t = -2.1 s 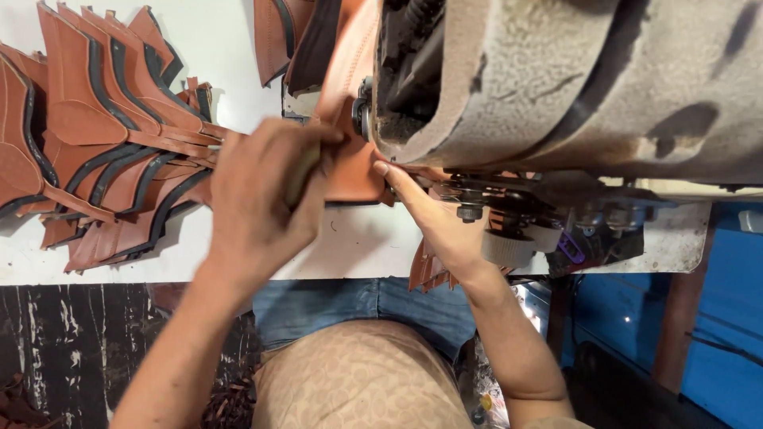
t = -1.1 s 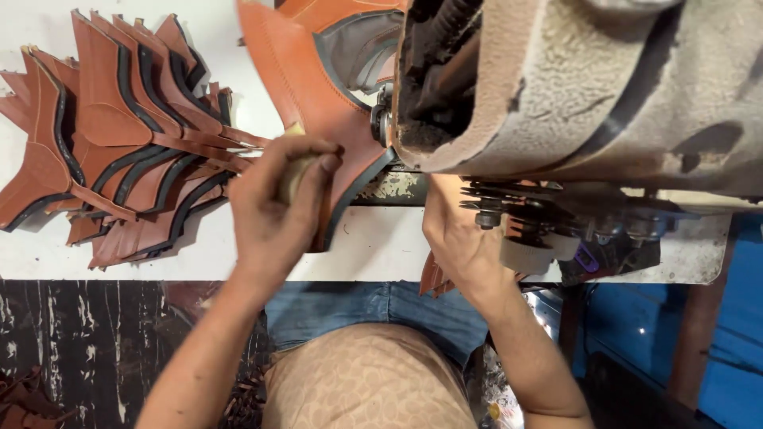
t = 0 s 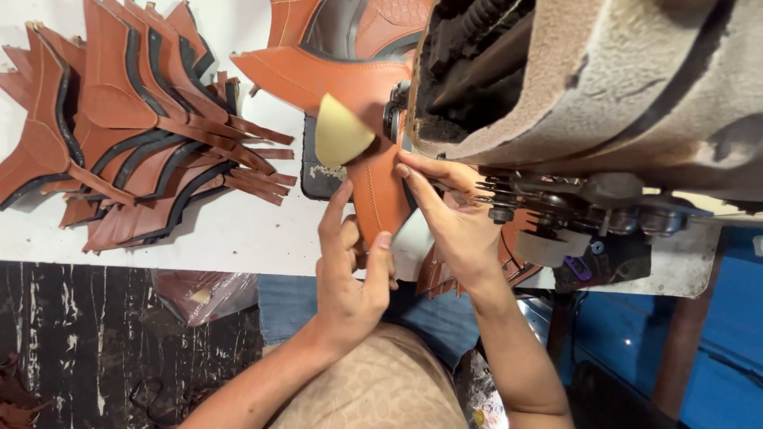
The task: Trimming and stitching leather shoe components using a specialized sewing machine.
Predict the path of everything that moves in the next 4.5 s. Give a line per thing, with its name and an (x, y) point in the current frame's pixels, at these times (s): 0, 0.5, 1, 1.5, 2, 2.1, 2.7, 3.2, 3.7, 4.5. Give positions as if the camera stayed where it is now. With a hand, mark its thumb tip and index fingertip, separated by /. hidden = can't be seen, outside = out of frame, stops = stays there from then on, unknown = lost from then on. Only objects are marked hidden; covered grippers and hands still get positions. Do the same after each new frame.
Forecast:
brown leather shoe upper: (370, 125) (381, 118) (379, 32) stops
brown leather shoe upper: hidden hidden (433, 236) (398, 212) (388, 159) (392, 158) (393, 138) (401, 93) (340, 124) (368, 105)
left hand: (384, 238)/(343, 179) (357, 177)/(336, 104) (379, 215)/(358, 156) (377, 194)/(366, 139) (391, 205)/(369, 210) (376, 219)/(364, 215) (360, 140)/(371, 121) (373, 91)/(379, 70) (348, 174)/(352, 158) (382, 231)/(338, 171)
right hand: (413, 179)/(410, 156) (466, 188)/(478, 158) (419, 235)/(460, 196) (416, 178)/(410, 156) (417, 174)/(409, 149) (419, 176)/(412, 150) (434, 195)/(416, 166) (421, 195)/(415, 180) (454, 182)/(454, 167) (414, 175)/(406, 152)

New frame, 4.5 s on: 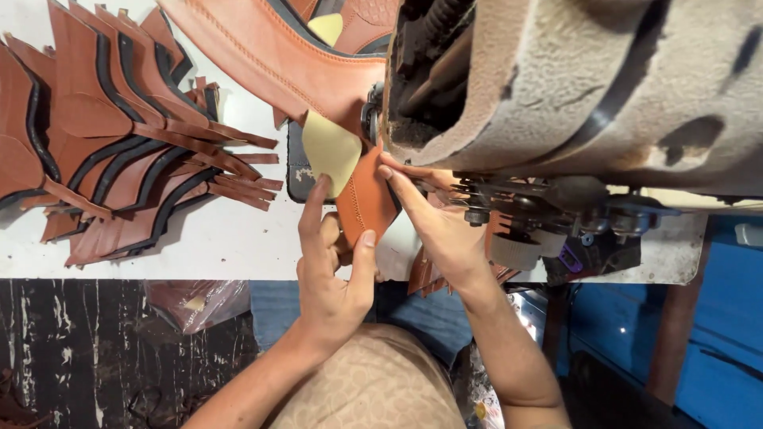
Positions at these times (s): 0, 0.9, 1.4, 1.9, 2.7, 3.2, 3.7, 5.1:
brown leather shoe upper: (343, 113) (350, 96) (330, 27) stops
brown leather shoe upper: hidden hidden (472, 251) (373, 231) (361, 171) (359, 133) (366, 96) (337, 141)
left hand: (367, 237)/(320, 179) (330, 161)/(319, 106) (363, 243)/(358, 218) (354, 209)/(335, 149) (352, 213)/(343, 195) (336, 133)/(347, 108) (344, 87)/(344, 71) (345, 188)/(324, 169)
right hand: (397, 180)/(388, 157) (510, 214)/(523, 182) (463, 211)/(487, 189) (396, 189)/(394, 159) (401, 177)/(394, 155) (399, 175)/(393, 155) (413, 186)/(407, 163) (396, 181)/(392, 158)

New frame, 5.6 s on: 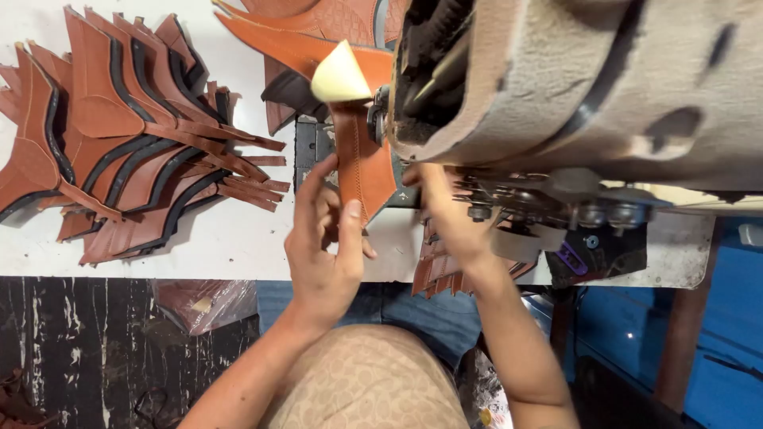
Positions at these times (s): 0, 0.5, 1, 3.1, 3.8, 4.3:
brown leather shoe upper: (361, 131) (367, 110) (295, 5) stops
brown leather shoe upper: hidden hidden (393, 221) (374, 85) (331, 133) (344, 118)
left hand: (358, 207)/(331, 154) (350, 133)/(345, 77) (371, 219)/(361, 171) (353, 107)/(349, 89) (346, 176)/(340, 171) (371, 210)/(323, 157)
right hand: (425, 165)/(420, 168) (517, 192)/(522, 172) (414, 211)/(422, 178) (459, 186)/(458, 158) (426, 179)/(427, 162) (403, 180)/(396, 157)

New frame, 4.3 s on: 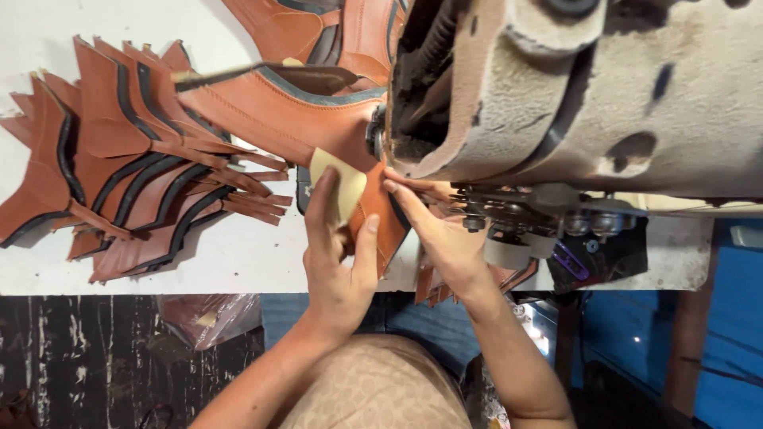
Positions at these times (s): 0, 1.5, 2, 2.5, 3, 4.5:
brown leather shoe upper: (292, 26) (308, 66) hidden hidden hidden hidden
brown leather shoe upper: (346, 137) (393, 110) stops
brown leather shoe upper: hidden (486, 290) (437, 245) (392, 219) (371, 173) (348, 118)
left hand: (372, 221)/(327, 172) (361, 91)/(362, 80) (332, 162)/(327, 160) (375, 189)/(370, 138) (381, 220)/(362, 219) (336, 129)/(336, 119)
right hand: (401, 193)/(394, 172) (529, 208)/(548, 210) (446, 236)/(475, 213) (409, 187)/(407, 168) (407, 187)/(401, 171) (435, 185)/(427, 163)

